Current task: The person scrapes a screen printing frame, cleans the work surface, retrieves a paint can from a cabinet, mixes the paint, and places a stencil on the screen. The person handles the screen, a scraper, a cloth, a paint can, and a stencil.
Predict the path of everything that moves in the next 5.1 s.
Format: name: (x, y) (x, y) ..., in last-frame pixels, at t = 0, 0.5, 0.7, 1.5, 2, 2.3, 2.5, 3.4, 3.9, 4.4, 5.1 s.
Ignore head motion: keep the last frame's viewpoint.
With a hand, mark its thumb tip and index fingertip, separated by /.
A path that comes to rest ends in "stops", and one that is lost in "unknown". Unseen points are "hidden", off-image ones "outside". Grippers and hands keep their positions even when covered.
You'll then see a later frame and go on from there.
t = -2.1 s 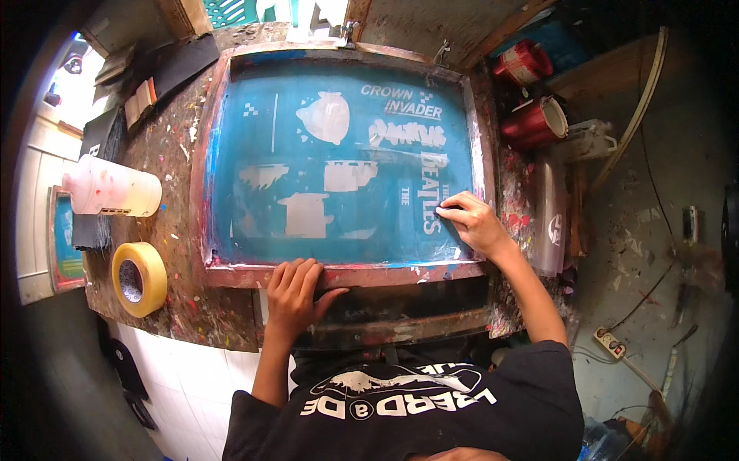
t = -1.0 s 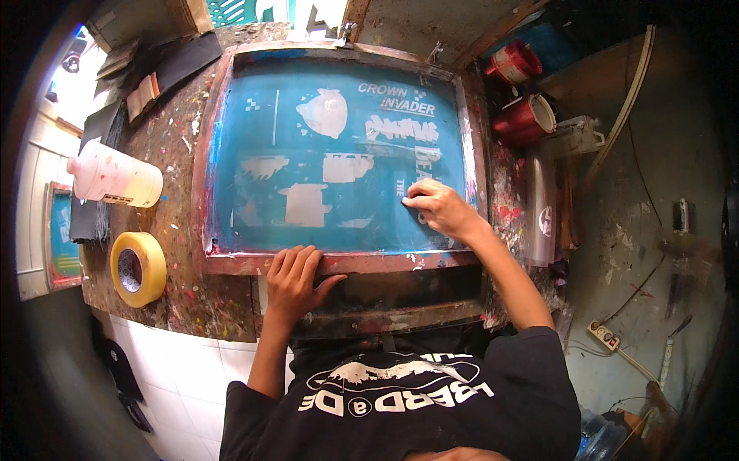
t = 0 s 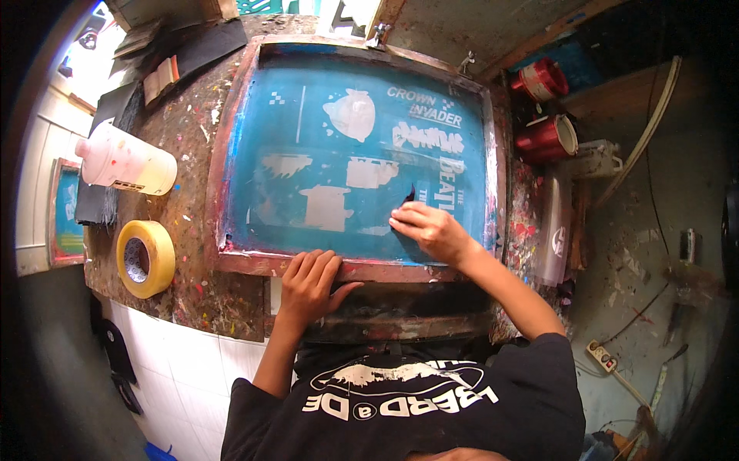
small dark scraper: (409, 197) (409, 174) (424, 164) (445, 201) (426, 226) (427, 226) (426, 223) (422, 195) (406, 252) (485, 251) hidden
left hand: (356, 282)/(336, 259) (355, 280)/(335, 256) (355, 279)/(334, 256) (354, 278)/(333, 255) (351, 277)/(332, 254) (352, 276)/(332, 253) (352, 276)/(333, 253) (352, 273)/(334, 250) (351, 275)/(333, 253) (344, 274)/(328, 251) (335, 272)/(316, 250)
right hand: (406, 227)/(390, 216) (409, 209)/(396, 197) (416, 192)/(405, 178) (453, 212)/(443, 206) (431, 232)/(423, 224) (440, 234)/(427, 226) (439, 227)/(425, 220) (436, 206)/(421, 198) (407, 254)/(400, 252) (491, 255)/(489, 246) (529, 139)/(577, 137)

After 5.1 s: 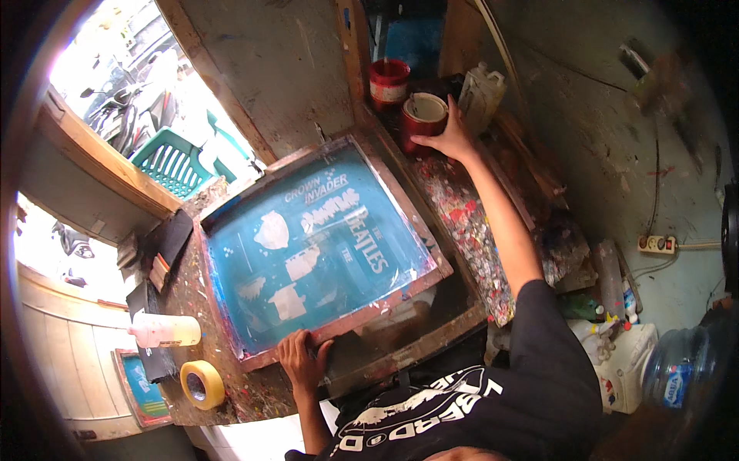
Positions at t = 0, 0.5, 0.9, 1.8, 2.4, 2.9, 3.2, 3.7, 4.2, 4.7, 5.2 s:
wooden screen printing frame with blue mesh: (314, 248) (314, 248) (314, 248) (314, 248) (318, 255) (297, 186) (248, 165) (296, 236) (312, 252) (314, 255) (305, 241)
shiny red metal paint can: (423, 122) (435, 65) (445, 94) (446, 97) (444, 90) stops
clear plastic stencil sheet: (508, 196) (508, 196) (508, 196) (508, 196) (491, 184) (408, 229) (367, 234) (374, 310) (377, 312) (379, 314) (382, 316)
left hand: (331, 342)/(306, 333) (336, 353)/(308, 344) (339, 359)/(311, 350) (337, 355)/(308, 347) (329, 352)/(300, 340) (195, 255)/(186, 253) (427, 229)/(416, 207) (349, 273)/(349, 256) (378, 351)/(353, 332) (348, 353)/(328, 334) (395, 314)/(382, 291)
right hand: (413, 137)/(451, 94) (415, 60)/(445, 29) (423, 78)/(440, 64) (429, 85)/(441, 80) (496, 168)/(514, 184) (427, 178)/(416, 128) (342, 115)/(344, 55) (415, 268)/(414, 224) (433, 292)/(424, 274) (436, 294)/(428, 275) (423, 265)/(429, 226)

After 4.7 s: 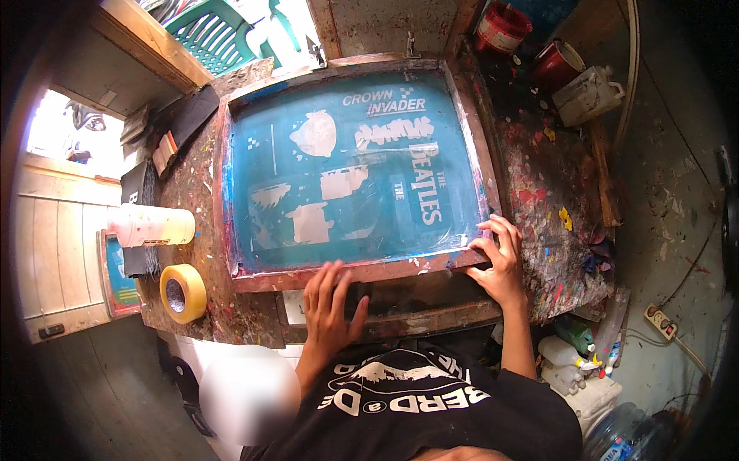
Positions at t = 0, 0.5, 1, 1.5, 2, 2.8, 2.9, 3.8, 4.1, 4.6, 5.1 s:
wooden screen printing frame with blue mesh: (351, 173) (354, 158) outside outside outside stops
clear plastic stencil sheet: (411, 269) (415, 271) (394, 200) (354, 209) (352, 198) (397, 193) (400, 195) (390, 195) (382, 198) (394, 191) (403, 194)
translucent plastic solvent bottle: (152, 226) (152, 226) (152, 226) (152, 226) (145, 224) (498, 209) (503, 232) (498, 224) (467, 141) (151, 167) (173, 173)
left hand: (359, 299)/(346, 272) (424, 273)/(419, 243) (403, 195)/(385, 159) (419, 186)/(398, 149) (418, 182)/(397, 143) (387, 228)/(373, 152) (383, 233)/(371, 153) (378, 231)/(360, 146) (382, 230)/(363, 144) (376, 216)/(363, 149) (363, 223)/(355, 147)
right hand: (471, 267)/(475, 246) (495, 244)/(526, 208) unknown

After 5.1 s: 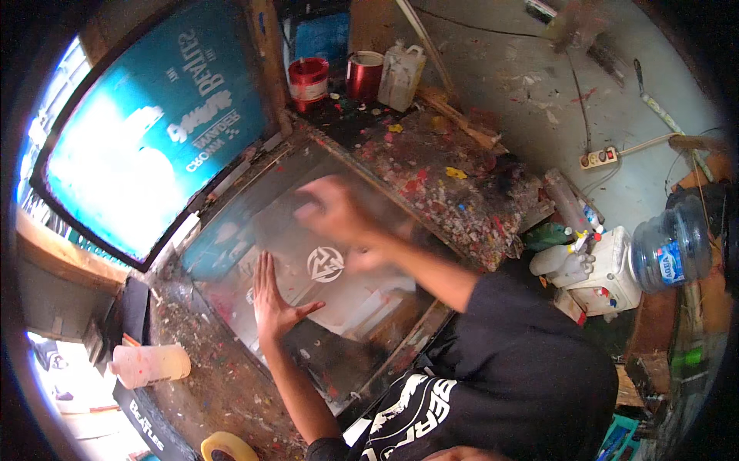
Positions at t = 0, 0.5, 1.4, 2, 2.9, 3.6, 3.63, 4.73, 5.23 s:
small black cloth: (506, 175) (498, 156) (504, 167) (519, 144) (409, 182) (316, 260) (319, 266) (317, 253) (328, 250)
right hand: (304, 217)/(306, 193) (494, 153)/(499, 149) (504, 164)/(510, 165) (525, 133)/(527, 135) (417, 181)/(407, 169) (341, 275)/(317, 260) (343, 278)/(319, 262) (344, 249)/(329, 242) (364, 266)/(340, 260)

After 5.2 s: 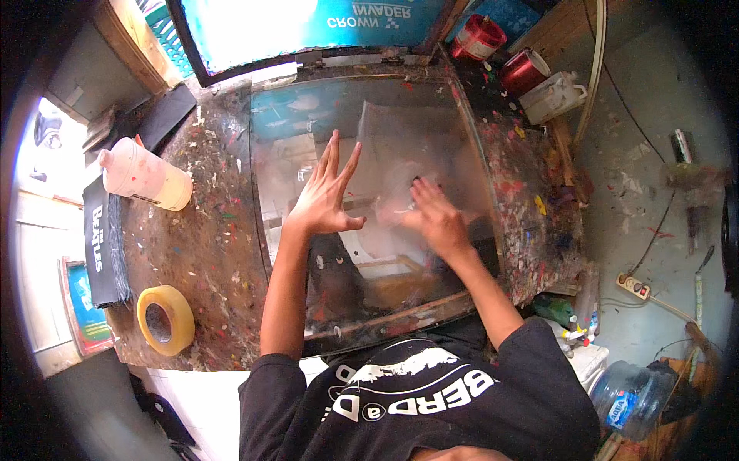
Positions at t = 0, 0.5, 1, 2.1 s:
clear plastic stencil sheet: (402, 187) (394, 190) (387, 186) (384, 177)
small black cloth: (418, 184) (414, 211) (422, 164) (557, 211)
left hand: (358, 220)/(360, 143) (358, 218)/(347, 148) (354, 218)/(344, 150) (331, 211)/(333, 146)
right hand: (418, 220)/(403, 199) (400, 230)/(398, 200) (390, 202)/(392, 171) (566, 214)/(574, 211)

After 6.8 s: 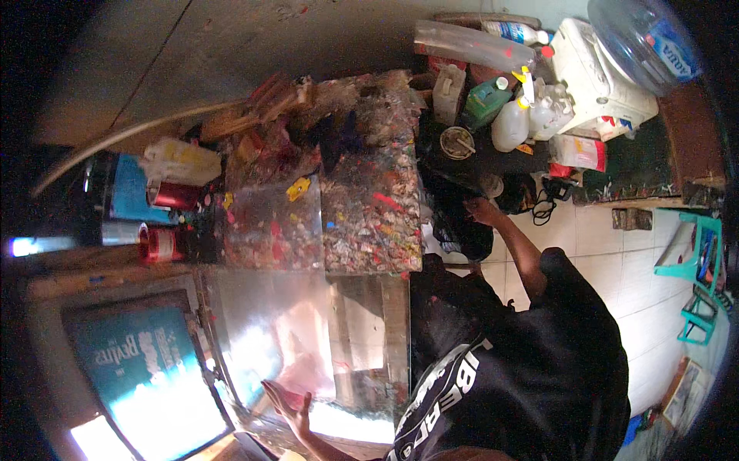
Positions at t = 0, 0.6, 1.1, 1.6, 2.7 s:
small dark blue cloth: (468, 217) (470, 181) (282, 293) (261, 319) (275, 319)
left hand: (309, 393)/(264, 382) (318, 383)/(272, 376) (323, 372)/(272, 367) stops
right hand: (459, 209)/(461, 209) (469, 179)/(470, 174) (279, 289)/(267, 287) (288, 332)/(264, 320) (323, 342)/(302, 336)

